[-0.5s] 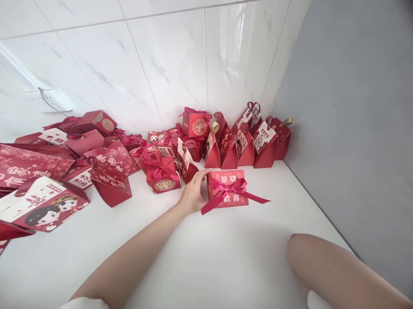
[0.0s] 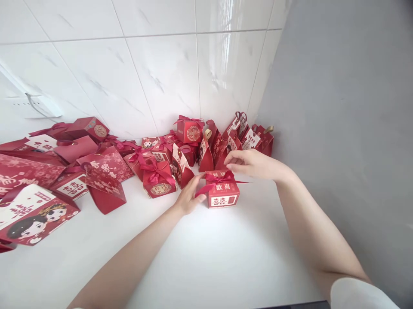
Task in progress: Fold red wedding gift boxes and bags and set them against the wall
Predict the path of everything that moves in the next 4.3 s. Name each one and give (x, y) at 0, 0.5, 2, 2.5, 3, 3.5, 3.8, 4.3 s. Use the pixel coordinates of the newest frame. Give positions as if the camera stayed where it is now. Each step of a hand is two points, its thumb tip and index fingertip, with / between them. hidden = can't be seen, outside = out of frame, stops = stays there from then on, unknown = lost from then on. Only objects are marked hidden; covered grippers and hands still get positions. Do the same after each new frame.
red gift box with ribbon bow and white label: (221, 190) (223, 192) (212, 197) (212, 196) (211, 196) (211, 199) (211, 198) (211, 202)
left hand: (206, 196)/(205, 173) (217, 178)/(220, 175) (207, 182)/(205, 183) (197, 188)/(200, 183) (202, 191)/(192, 189) (201, 188)/(203, 191) (202, 190)/(202, 191) (206, 188)/(206, 183)
right hand: (229, 167)/(226, 170) (234, 179)/(225, 178) (222, 188)/(231, 189) (223, 188)/(230, 189) (220, 186)/(231, 188) (220, 185)/(229, 189) (217, 181)/(217, 181) (206, 190)/(204, 191)

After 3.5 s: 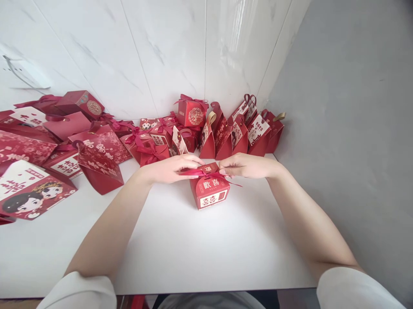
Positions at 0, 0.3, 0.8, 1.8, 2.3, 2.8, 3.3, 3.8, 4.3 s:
red gift box with ribbon bow and white label: (210, 187) (210, 187) (209, 190) (205, 186) (203, 194) (211, 179) (210, 172) (207, 168) (207, 166)
left hand: (200, 176)/(202, 179) (201, 177)/(200, 179) (205, 176)/(205, 171) (209, 177)/(205, 178) (206, 192)/(207, 160) (211, 178)/(206, 145) (203, 191)/(201, 156) (196, 168)/(204, 160) (194, 165)/(202, 160)
right hand: (221, 173)/(230, 178) (218, 169)/(217, 169) (205, 178)/(202, 179) (211, 200)/(212, 208) (226, 200)/(215, 186) (218, 190)/(208, 154) (215, 188)/(212, 157) (218, 176)/(211, 156) (219, 174)/(211, 155)

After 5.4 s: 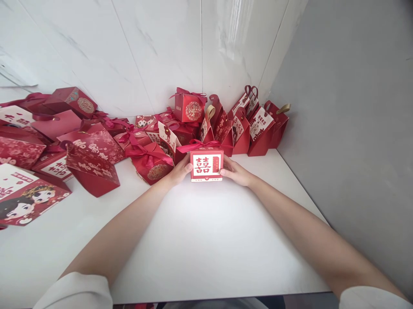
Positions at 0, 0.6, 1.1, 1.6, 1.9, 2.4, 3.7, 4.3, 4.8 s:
red gift box with ribbon bow and white label: (206, 164) (209, 154) (207, 159) stops
left hand: (193, 164)/(202, 154) (198, 164)/(199, 152) (206, 176)/(207, 158) (194, 163)/(202, 151) stops
right hand: (219, 173)/(210, 154) (216, 173)/(228, 139) (214, 171)/(220, 145) (221, 161)/(218, 140) stops

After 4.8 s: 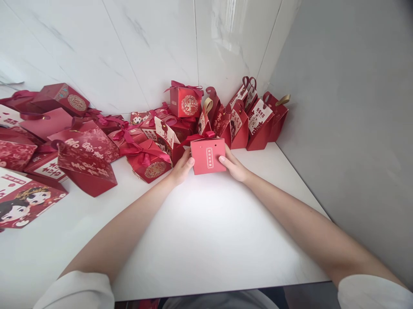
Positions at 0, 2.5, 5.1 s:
red gift box with ribbon bow and white label: (208, 154) (196, 156) (211, 152)
right hand: (219, 156)/(214, 137) (215, 180)/(216, 140) (212, 167)/(211, 151)

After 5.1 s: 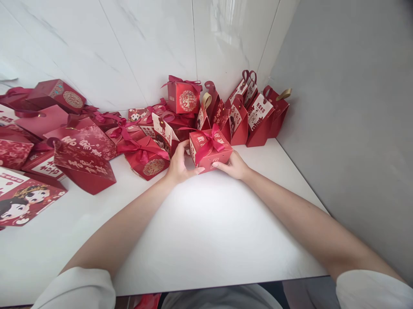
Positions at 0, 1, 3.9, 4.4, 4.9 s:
red gift box with ribbon bow and white label: (210, 149) (208, 155) hidden outside outside
left hand: (203, 171)/(191, 142) (199, 172)/(202, 145) unknown
right hand: (211, 164)/(210, 148) (211, 179)/(223, 131) (216, 175)/(211, 163) (214, 174)/(208, 163) (213, 172)/(207, 163)

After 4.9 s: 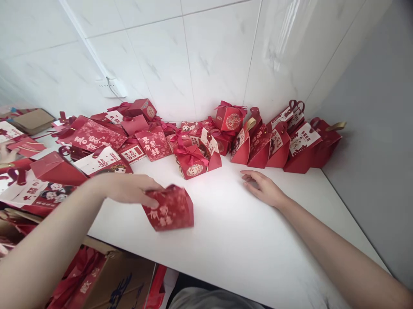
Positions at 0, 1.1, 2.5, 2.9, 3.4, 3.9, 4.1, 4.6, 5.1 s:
red floral gift bag with loop handle: hidden (239, 166) (245, 177) (244, 170) (242, 162) stops
right hand: (245, 183)/(241, 174) (256, 164)/(256, 160) (251, 179)/(252, 162) (253, 172)/(266, 152) (254, 164)/(250, 162) stops

